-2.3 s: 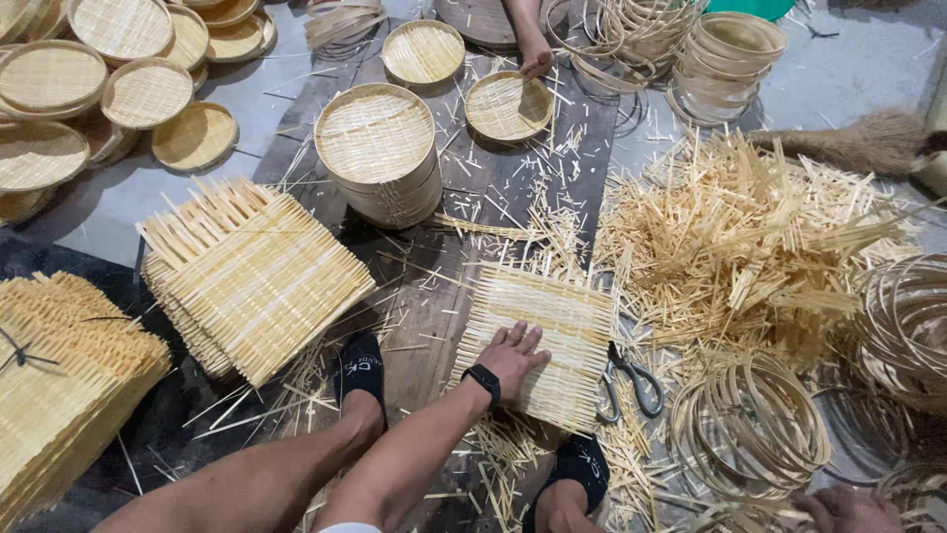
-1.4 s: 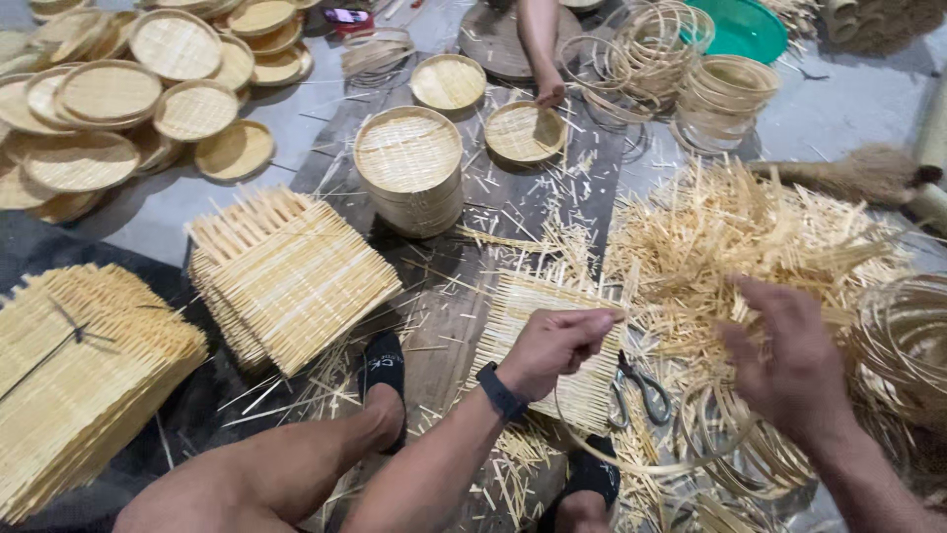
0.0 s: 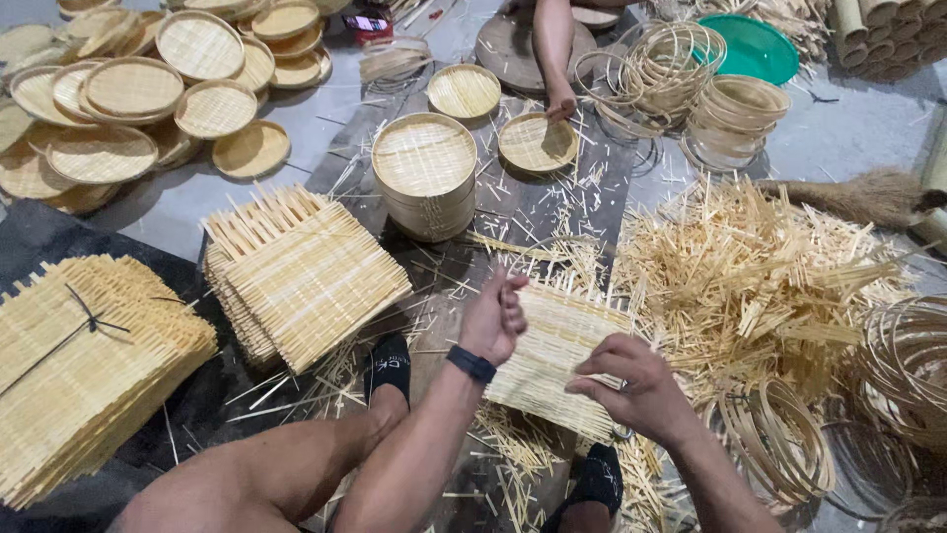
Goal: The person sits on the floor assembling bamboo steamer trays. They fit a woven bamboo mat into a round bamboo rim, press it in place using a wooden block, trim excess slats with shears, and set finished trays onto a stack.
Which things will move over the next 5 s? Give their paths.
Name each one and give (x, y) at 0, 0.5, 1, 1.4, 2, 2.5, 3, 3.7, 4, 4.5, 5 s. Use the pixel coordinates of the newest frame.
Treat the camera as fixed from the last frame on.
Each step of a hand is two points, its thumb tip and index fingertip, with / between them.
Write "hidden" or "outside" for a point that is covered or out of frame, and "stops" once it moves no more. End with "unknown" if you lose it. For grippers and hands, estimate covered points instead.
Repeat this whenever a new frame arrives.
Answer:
round bamboo rim: (570, 341) (571, 365) (573, 375) (573, 359) (550, 356) (546, 373) (544, 369) (550, 363) (549, 363) (551, 363) (560, 362)
left hand: (496, 267)/(521, 284) (530, 286)/(524, 310) (552, 295)/(529, 317) (521, 283)/(511, 307) (501, 323)/(497, 315) (496, 351)/(492, 343) (497, 346)/(492, 340) (515, 335)/(503, 337) (507, 340)/(491, 335) (507, 341)/(498, 334) (556, 320)/(552, 300)
right hand: (572, 388)/(579, 375) (651, 323)/(628, 337) (650, 328)/(659, 363) (659, 321)/(665, 351) (609, 360)/(614, 358) (602, 383)/(607, 379) (596, 375)/(601, 371) (598, 362)/(596, 367) (598, 362)/(609, 364) (599, 364)/(604, 362) (526, 409)/(550, 342)

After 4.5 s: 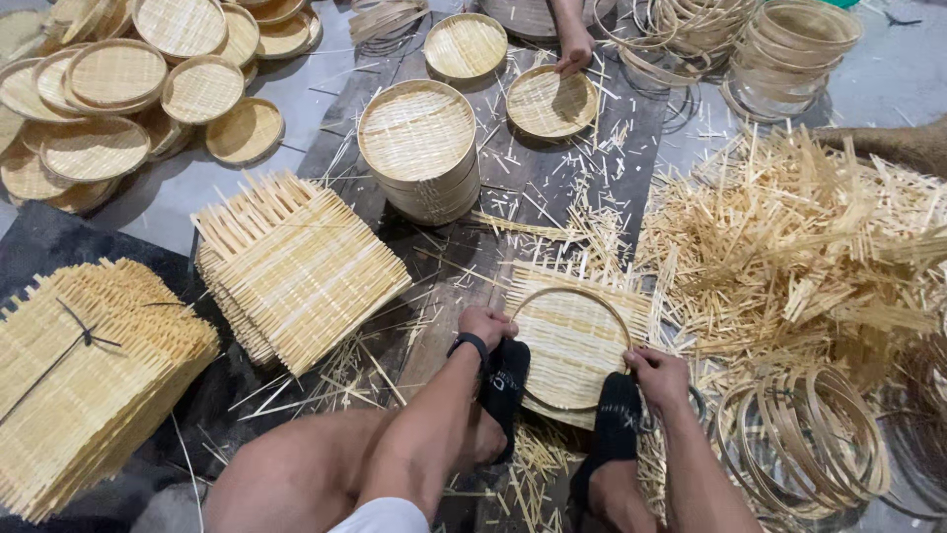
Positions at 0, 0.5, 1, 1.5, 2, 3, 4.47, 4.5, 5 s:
woven bamboo mat: (574, 345) (574, 345) (574, 345) (571, 346) (568, 351) (552, 374) (559, 374) stops
round bamboo rim: (570, 349) (579, 350) (579, 347) (572, 349) (568, 354) (549, 370) (553, 379) stops
dark-handled metal shears: (690, 400) (690, 400) (690, 400) (690, 400) (690, 400) (656, 379) (668, 402) (678, 400) (644, 448)
left hand: (520, 327)/(511, 319) (574, 305)/(569, 282) (589, 294)/(584, 295) (586, 290)/(583, 295) (591, 290)/(574, 297) (528, 410)/(541, 398) (548, 404)/(583, 363) (546, 400)/(586, 367) (581, 409)/(564, 334)
right hand: (624, 349)/(629, 346) (540, 403)/(566, 331) (525, 401)/(541, 351) (599, 308)/(600, 295) (616, 303)/(615, 321) (671, 422)/(683, 414) (637, 405)/(647, 424) (638, 402)/(642, 424) (625, 453)/(646, 458)

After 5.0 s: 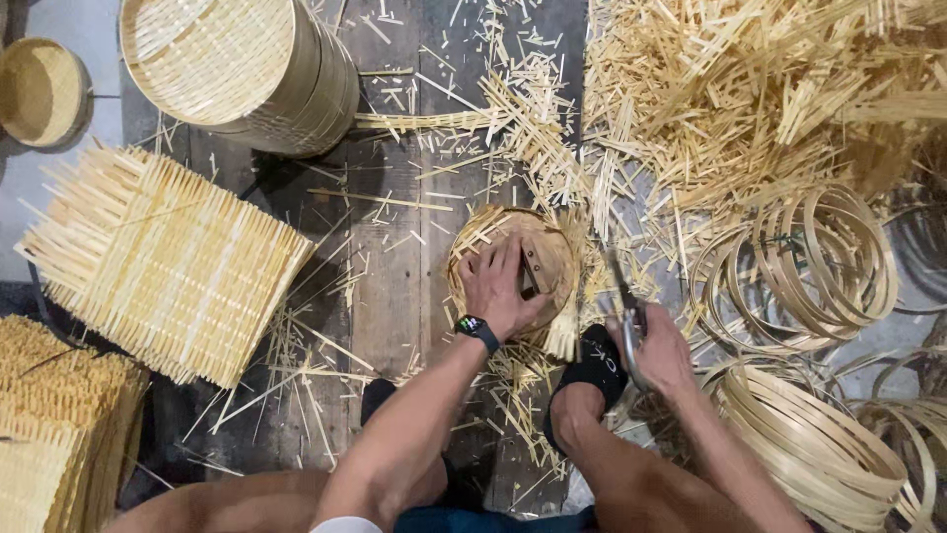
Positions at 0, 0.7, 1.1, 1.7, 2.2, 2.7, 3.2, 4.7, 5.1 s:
woven bamboo mat: (515, 275) (521, 264) (521, 260) (514, 261) (516, 256) (515, 258) (516, 253) (517, 272) (522, 276)
round bamboo rim: (515, 275) (519, 265) (519, 261) (512, 262) (515, 257) (514, 258) (515, 254) (517, 272) (522, 276)
dark-handled metal shears: (627, 314) (606, 257) (611, 247) (587, 233) (606, 238) (608, 235) (591, 227) (595, 249) (599, 259)
round wooden block with handle: (521, 274) (526, 263) (526, 257) (519, 263) (522, 259) (520, 260) (520, 255) (520, 275) (524, 276)
left hand: (551, 299)/(514, 222) (569, 277)/(534, 219) (567, 278)/(534, 215) (547, 299)/(553, 222) (540, 290)/(514, 213) (521, 292)/(538, 214) (549, 280)/(541, 209) (522, 315)/(548, 262) (556, 297)/(515, 229)
right hand: (608, 325)/(632, 320) (614, 277)/(642, 271) (612, 272)/(645, 261) (607, 255)/(634, 240) (618, 252)/(641, 243) (615, 250)/(641, 239) (608, 252)/(640, 238) (604, 258)/(635, 253) (605, 265)/(642, 256)

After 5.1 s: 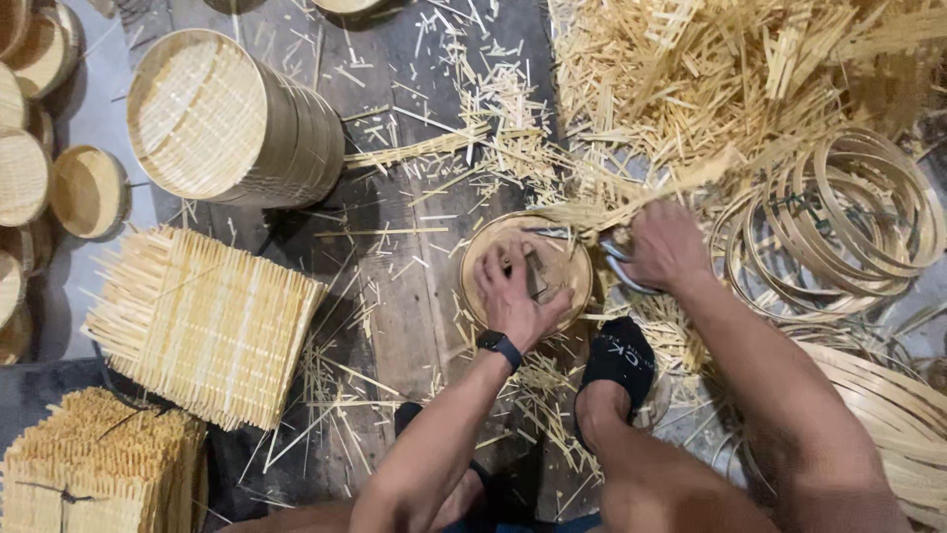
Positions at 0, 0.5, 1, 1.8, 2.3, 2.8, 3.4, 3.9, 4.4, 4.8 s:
woven bamboo mat: (525, 277) (528, 286) (533, 286) (537, 288) (541, 268) (535, 276) (539, 284) (528, 270) (491, 275) (455, 68)
round bamboo rim: (525, 277) (528, 286) (533, 286) (537, 288) (541, 268) (535, 276) (539, 284) (528, 270) (498, 272) (455, 68)
dark-handled metal shears: (601, 247) (601, 250) (659, 245) stops
round wooden block with handle: (527, 277) (531, 289) (528, 291) (537, 288) (540, 265) (534, 274) (540, 288) (531, 258) (543, 264) (614, 245)
left hand: (566, 293)/(512, 232) (550, 340)/(558, 264) (520, 222)/(506, 216) (489, 274)/(480, 270) (499, 290)/(507, 286) (447, 219)/(413, 206) (566, 127)/(557, 93) (462, 245)/(478, 238) (442, 254)/(451, 254) (447, 197)/(449, 200)
right hand: (615, 252)/(653, 236) (625, 252)/(646, 243) (649, 280)/(691, 235) (594, 288)/(594, 290) (596, 288)/(595, 299) (595, 318)/(594, 316) (603, 314)/(627, 286) (509, 298)/(547, 222) (536, 290)/(567, 230) (615, 268)/(649, 215)

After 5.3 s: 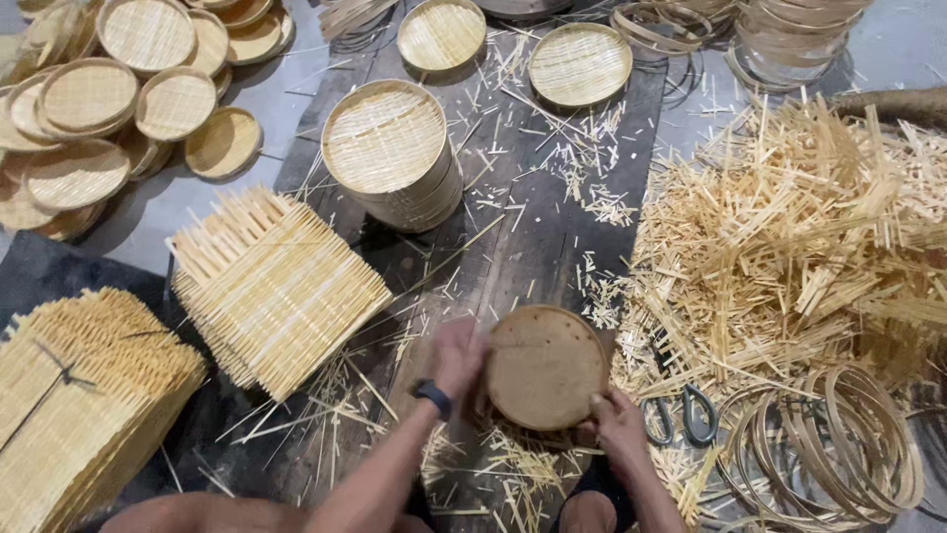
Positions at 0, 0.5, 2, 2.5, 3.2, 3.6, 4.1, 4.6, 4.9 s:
round wooden block with handle: (545, 367) (528, 355) hidden hidden hidden hidden hidden hidden hidden
woven bamboo mat: (286, 295) (284, 277) (531, 378) (542, 368) stops
round bamboo rim: hidden hidden hidden (934, 484) (660, 332) outside (596, 462) (573, 418) (569, 385)
left hand: (477, 321)/(454, 304) (330, 341)/(309, 306) (455, 368)/(444, 361) (418, 312)/(387, 287) (527, 306)/(551, 311) (594, 362)/(568, 443) (534, 333)/(558, 370) (514, 308)/(490, 341) (494, 302)/(470, 336)
right hand: (592, 399)/(587, 391) (588, 396)/(579, 398) (730, 429)/(741, 422) (855, 523)/(861, 519) (595, 498)/(605, 450) (593, 469)/(597, 463) (656, 383)/(658, 363) (683, 377)/(653, 397) (702, 361)/(688, 401)

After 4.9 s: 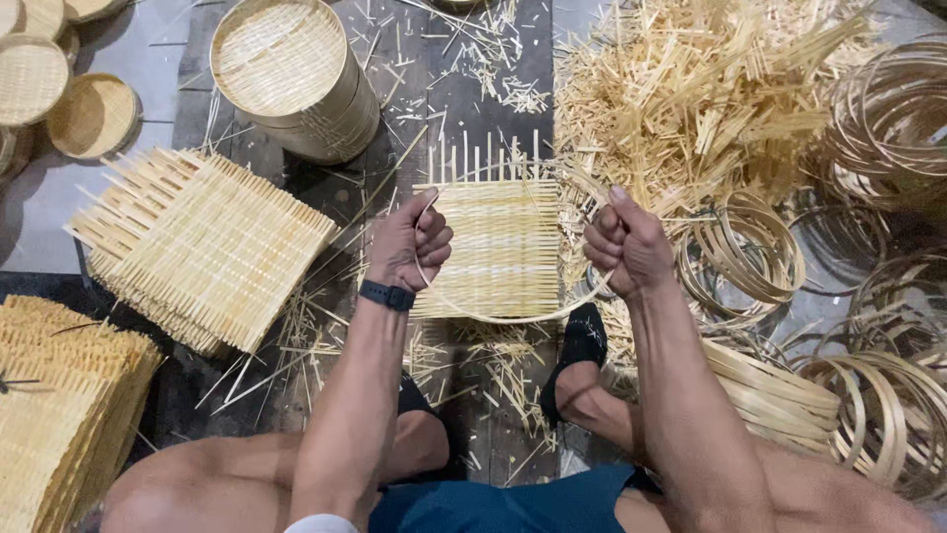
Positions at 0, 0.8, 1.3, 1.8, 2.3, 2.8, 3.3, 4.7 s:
dark-handled metal shears: (615, 269) (615, 269) (615, 269) (615, 269) (615, 269) (615, 269) (615, 269) (623, 297)
woven bamboo mat: (488, 247) (488, 247) (488, 247) (488, 247) (488, 247) (488, 247) (492, 266) (502, 258)
round bamboo rim: (513, 241) (486, 258) (487, 258) (491, 259) (500, 264) (500, 261) (495, 279) (500, 268)
left hand: (429, 187)/(415, 223) (430, 259)/(421, 253) (434, 257)/(427, 254) (440, 244)/(430, 241) (491, 212)/(489, 207) (486, 204)/(488, 206) (487, 213)/(482, 222) (519, 283)/(523, 237)
right hand: (617, 185)/(613, 224) (542, 242)/(548, 234) (542, 243)/(548, 236) (487, 293)/(501, 252) (461, 330)/(464, 284) (466, 311)/(464, 276) (509, 221)/(506, 235) (606, 316)/(618, 332)

